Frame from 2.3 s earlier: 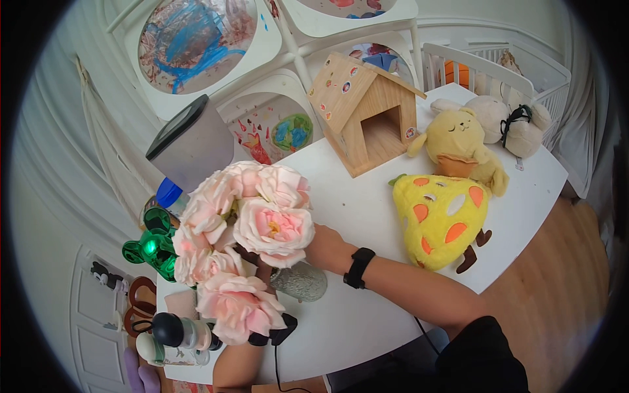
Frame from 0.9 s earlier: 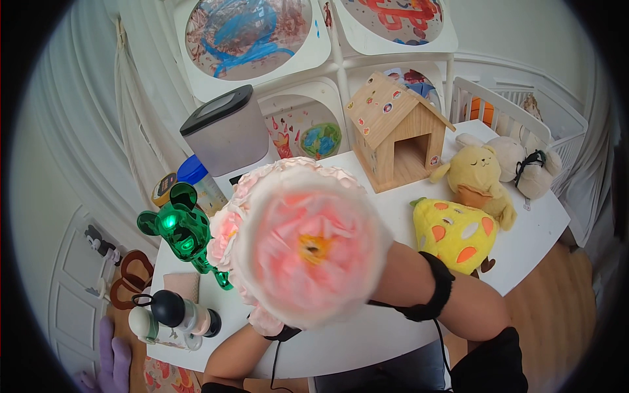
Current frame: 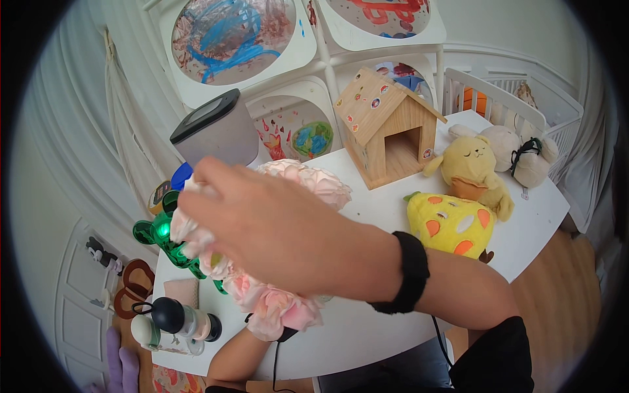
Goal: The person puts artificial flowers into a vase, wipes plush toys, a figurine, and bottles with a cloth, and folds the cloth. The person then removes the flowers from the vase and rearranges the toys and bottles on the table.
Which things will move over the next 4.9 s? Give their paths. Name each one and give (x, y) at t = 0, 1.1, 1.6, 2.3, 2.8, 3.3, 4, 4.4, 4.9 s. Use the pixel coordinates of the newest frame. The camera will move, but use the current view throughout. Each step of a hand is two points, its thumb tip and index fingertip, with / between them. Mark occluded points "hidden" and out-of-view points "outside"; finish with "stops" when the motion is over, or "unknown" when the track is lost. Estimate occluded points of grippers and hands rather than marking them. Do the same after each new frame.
bunch of pink artificial roses: (280, 265) (282, 244) (275, 248) (297, 238) (283, 224) (284, 235) (278, 236) (280, 236) (286, 241)
single pink artificial rose: (197, 224) (280, 224) (271, 225) hidden hidden hidden hidden hidden hidden
left hand: (289, 298)/(303, 284) (273, 289)/(278, 266) (288, 295)/(264, 236) (298, 283)/(295, 224) (305, 297)/(313, 244) (211, 273)/(211, 243) (204, 251)/(239, 225) (219, 249)/(246, 226) (226, 263)/(254, 239)
right hand: (223, 232)/(208, 211) (350, 226)/(359, 179) (330, 259)/(326, 206) (335, 251)/(329, 215) (319, 203)/(308, 181) (325, 240)/(323, 221) (350, 226)/(354, 196) (328, 208)/(324, 187) (366, 205)/(353, 183)

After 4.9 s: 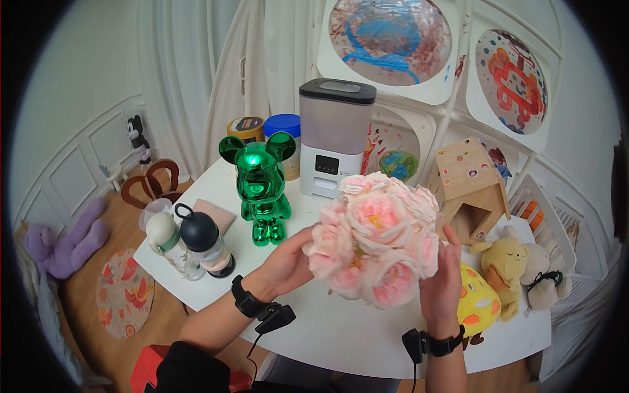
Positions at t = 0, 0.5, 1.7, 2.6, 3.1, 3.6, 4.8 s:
bunch of pink artificial roses: (375, 238) (330, 244) (516, 261) (414, 260) (386, 260) (453, 268) (443, 266)
left hand: (318, 226)/(345, 220) (346, 271)/(338, 240) (375, 305)/(397, 298) (351, 224)/(373, 222) (360, 221)/(381, 223) (344, 243)/(365, 229) (368, 304)/(375, 283)
right hand: (448, 246)/(442, 225) (370, 327)/(378, 312) (434, 273)/(442, 242) (441, 256)/(448, 253) (442, 255)/(447, 250) (437, 289)/(450, 258) (416, 336)/(424, 321)

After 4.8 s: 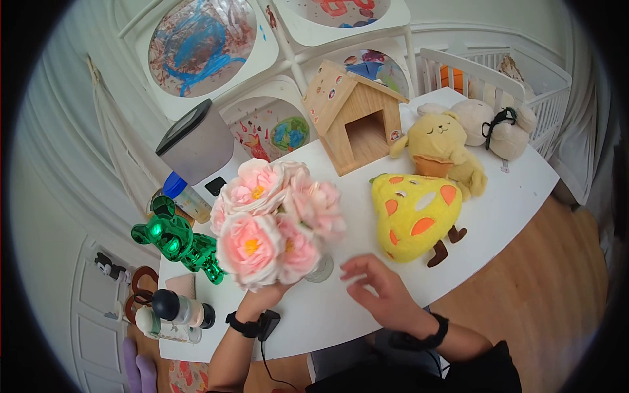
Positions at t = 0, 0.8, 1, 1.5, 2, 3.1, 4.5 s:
bunch of pink artificial roses: (275, 221) (260, 171) (253, 168) (259, 154) (258, 130) stops
clear glass vase: (316, 267) (295, 217) (292, 216) (290, 203) (285, 171) (286, 165) (286, 165)
left hand: (303, 277)/(295, 256) (304, 207)/(280, 192) (301, 200)/(271, 196) (291, 194)/(261, 190) (288, 161)/(268, 154) (286, 318)/(276, 286) (272, 329)/(248, 311)
right hand: (352, 285)/(349, 266) (374, 308)/(369, 305) (372, 308)/(368, 305) unknown

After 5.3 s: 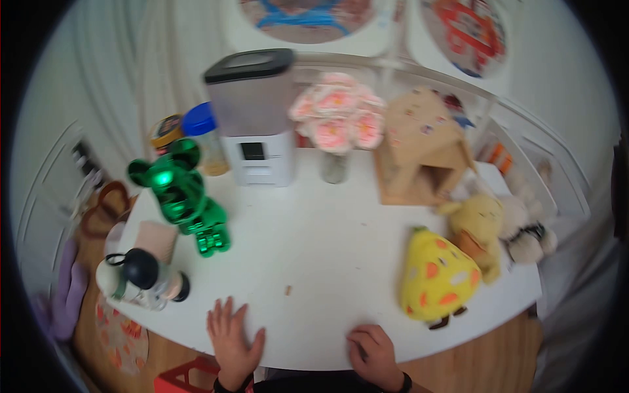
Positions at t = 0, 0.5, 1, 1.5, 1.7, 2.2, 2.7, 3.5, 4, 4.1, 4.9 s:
pink cloth: (156, 240) (156, 240) (156, 240) (156, 240) (156, 240) (159, 239) (59, 256) (472, 316) (399, 335) (404, 328) (502, 349)
left hand: (261, 333)/(243, 310) (236, 346)/(225, 331) (109, 287)/(104, 278) (125, 268)/(123, 258) (125, 266)/(124, 259) (118, 257)/(119, 258) (31, 206)/(38, 208) (504, 369)/(510, 356) outside/(486, 392) outside (460, 240)/(457, 235)
right hand: (353, 344)/(351, 338) (359, 348)/(361, 343) (361, 352)/(358, 348) (360, 352)/(358, 347) (361, 354)/(358, 349) (365, 356)/(363, 353) (367, 357)/(365, 354) (436, 387)/(460, 318) (445, 333)/(418, 311) (445, 328)/(419, 306) (472, 305)/(458, 281)

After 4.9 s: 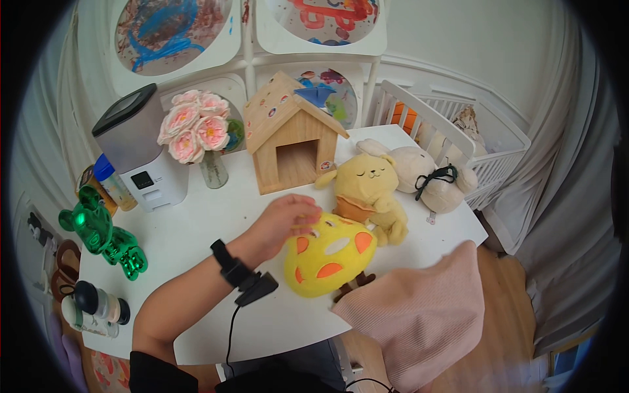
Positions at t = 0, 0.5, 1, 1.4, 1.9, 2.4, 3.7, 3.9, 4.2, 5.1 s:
pink cloth: (423, 314) (438, 295) (447, 296) (415, 295) (182, 274) (242, 193) (175, 218) (214, 204) (208, 256) (171, 218)
yellow plush dog: (368, 192) (370, 191) (376, 164) (258, 275) (158, 317) (175, 236) (146, 220) (160, 215) (163, 227) (144, 233)
left hand: (313, 208)/(315, 203) (366, 197)/(356, 193) (353, 174)/(356, 151) (226, 295)/(210, 249) (186, 331)/(153, 287) (197, 273)/(165, 205) (180, 259)/(169, 208) (174, 245)/(154, 189) (189, 255)/(167, 199) (186, 236)/(178, 207)
right hand: (333, 273)/(321, 250) (371, 245)/(361, 226) (365, 240)/(362, 213) (268, 286)/(274, 239) (185, 261)/(184, 254) (223, 193)/(211, 184) (182, 209)/(180, 186) (200, 179)/(205, 161) (171, 215)/(165, 185) (175, 213)/(171, 191)

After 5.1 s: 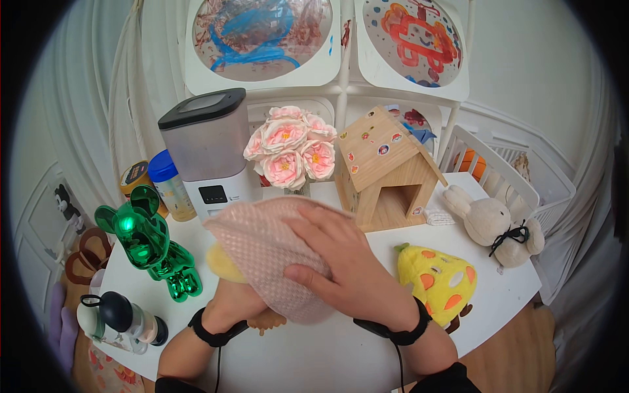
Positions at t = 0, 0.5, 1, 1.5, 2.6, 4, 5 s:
pink cloth: (270, 253) (350, 224) (306, 231) (363, 213) (372, 220) (293, 237) (289, 235)
yellow plush dog: (231, 267) (272, 256) (252, 279) (281, 271) (272, 276) (298, 296) hidden
left hand: (297, 281)/(285, 242) (277, 283)/(247, 217) (279, 301)/(241, 230) (241, 298)/(238, 219) (281, 313)/(280, 240) (305, 318)/(295, 269) (310, 297)/(293, 242)
right hand: (302, 256)/(297, 226) (387, 191)/(364, 185) (335, 225)/(330, 208) (392, 190)/(368, 185) (396, 181)/(365, 178) (305, 264)/(302, 227) (324, 261)/(319, 229)

